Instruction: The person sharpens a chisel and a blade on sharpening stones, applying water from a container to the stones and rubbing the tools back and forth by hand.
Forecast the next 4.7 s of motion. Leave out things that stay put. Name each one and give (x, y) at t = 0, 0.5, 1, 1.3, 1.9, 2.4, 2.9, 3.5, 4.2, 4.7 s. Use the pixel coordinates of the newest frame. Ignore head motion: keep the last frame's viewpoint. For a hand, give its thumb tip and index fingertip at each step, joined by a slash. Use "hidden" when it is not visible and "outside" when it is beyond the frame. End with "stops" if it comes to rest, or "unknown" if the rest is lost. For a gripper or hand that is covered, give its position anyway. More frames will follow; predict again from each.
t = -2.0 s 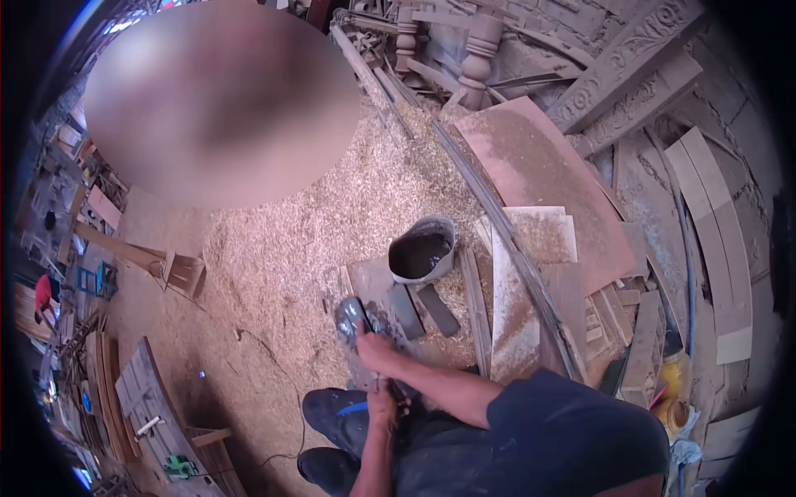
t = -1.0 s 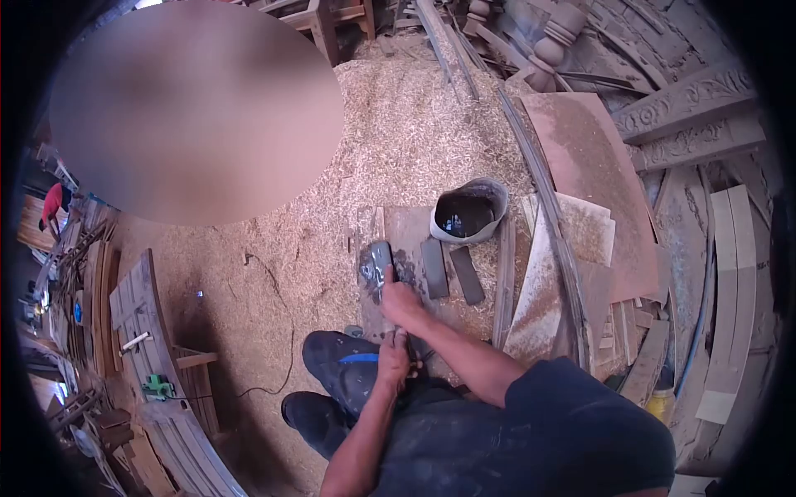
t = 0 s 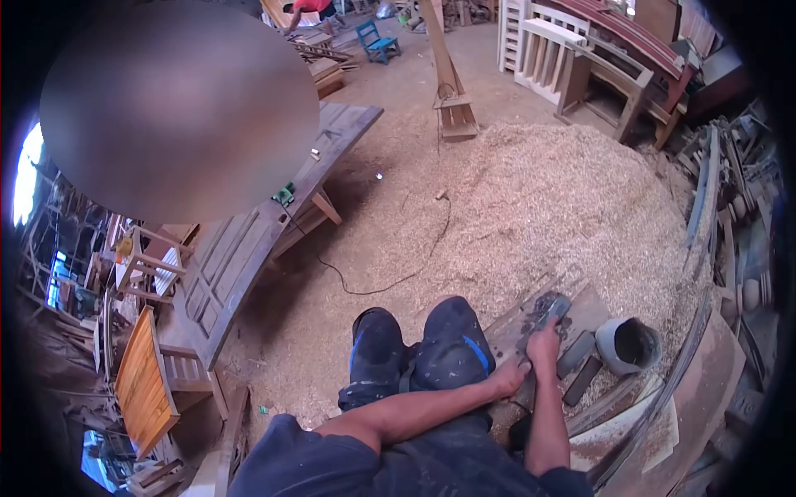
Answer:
chisel with yellow and black handle: (526, 363) (535, 349) (524, 368) (526, 367) (535, 352) (524, 372) (535, 358) (534, 363) (533, 355) (525, 364)
left hand: (534, 355)/(530, 344) (533, 351)/(530, 356) (533, 364)/(526, 371) (534, 358)/(526, 367) (539, 348)/(534, 358) (538, 360)/(531, 374) (543, 354)/(538, 367) (545, 352)/(538, 362) (542, 347)/(535, 359) (537, 355)/(531, 362)
right hand: (540, 333)/(558, 317) (543, 319)/(564, 303) (542, 333)/(564, 319) (547, 331)/(570, 317) (545, 322)/(567, 308) (543, 330)/(559, 316) (551, 323)/(567, 312) (554, 324)/(567, 315) (551, 318)/(567, 308) (546, 324)/(564, 311)

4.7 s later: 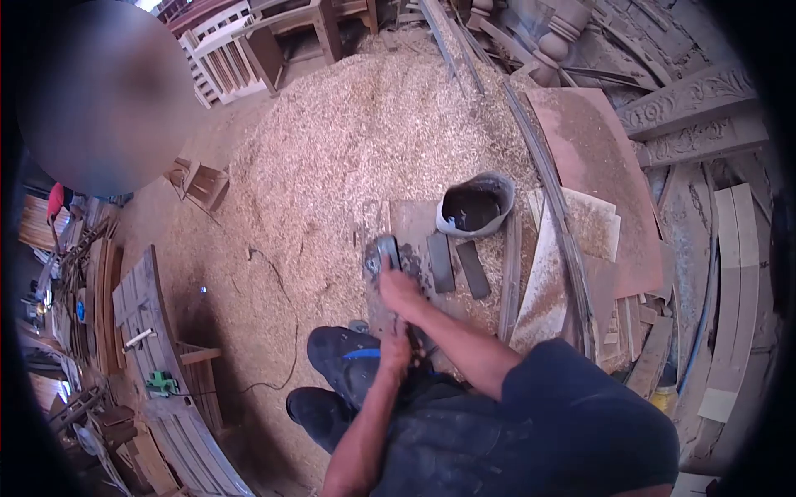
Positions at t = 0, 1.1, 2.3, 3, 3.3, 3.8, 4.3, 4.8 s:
chisel with yellow and black handle: (407, 323) (411, 323) (405, 305) (403, 306) (404, 305) (409, 322) (410, 305) (415, 320)

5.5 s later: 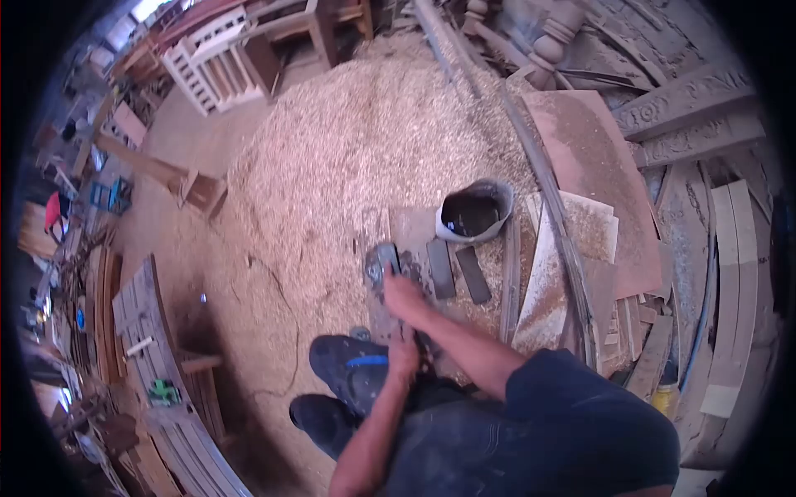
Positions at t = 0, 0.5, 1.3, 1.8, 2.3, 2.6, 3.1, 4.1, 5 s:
chisel with yellow and black handle: (413, 328) (421, 315) (519, 212) (523, 220) (530, 212) (504, 254) (511, 264) (397, 329) (410, 337)
left hand: (408, 322)/(414, 327) (423, 311)/(427, 318) (372, 375)/(368, 370) (371, 384)/(368, 375) (386, 426)/(391, 381) unknown
right hand: (390, 286)/(393, 262) (400, 267)/(396, 238) (473, 231)/(470, 228) (471, 231)/(472, 227) (475, 221)/(467, 216) (480, 233)/(467, 224) (481, 212)/(472, 186) (384, 291)/(386, 268) (394, 294)/(389, 269)

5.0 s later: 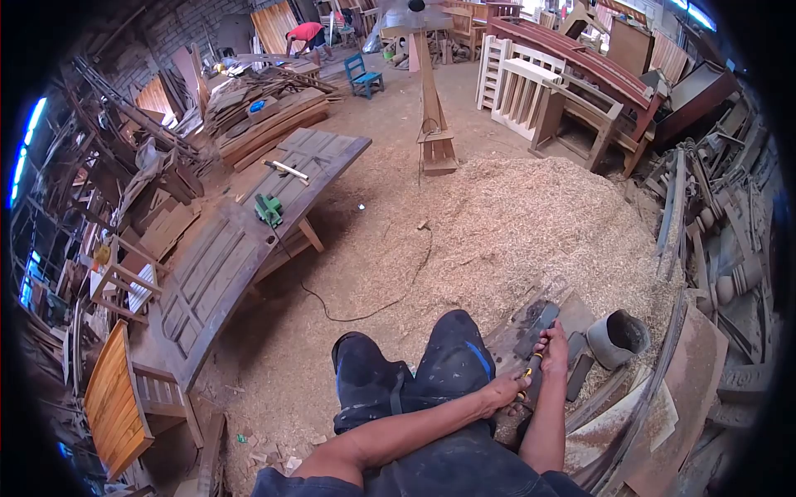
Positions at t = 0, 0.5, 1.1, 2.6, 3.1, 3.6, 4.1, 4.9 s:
chisel with yellow and black handle: (534, 364) (533, 364) (535, 364) (536, 367) (532, 368) (543, 361) (547, 347) (549, 341)
left hand: (531, 380)/(532, 381) (530, 379)/(532, 379) (530, 382)/(532, 382) (531, 382)/(531, 373) (528, 380)/(526, 374) (542, 371)/(535, 374) (548, 353)/(544, 363) (550, 352)/(544, 352)
right hand: (548, 332)/(555, 318) (549, 329)/(559, 317) (550, 330)/(559, 315) (556, 324)/(564, 314) (553, 327)/(562, 318) (559, 323)/(565, 315) (557, 313)/(562, 307) (556, 306)/(562, 297)

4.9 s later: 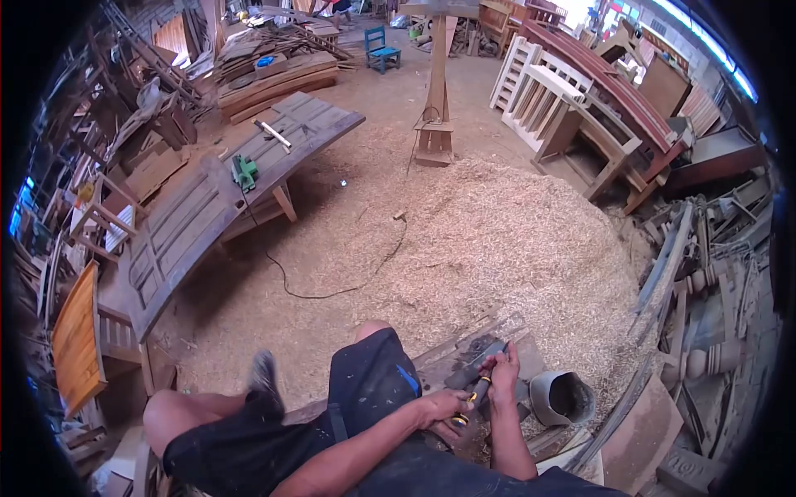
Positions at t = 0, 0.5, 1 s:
left hand: (473, 405)/(472, 398) (469, 411)/(475, 403) (422, 357)/(427, 355)

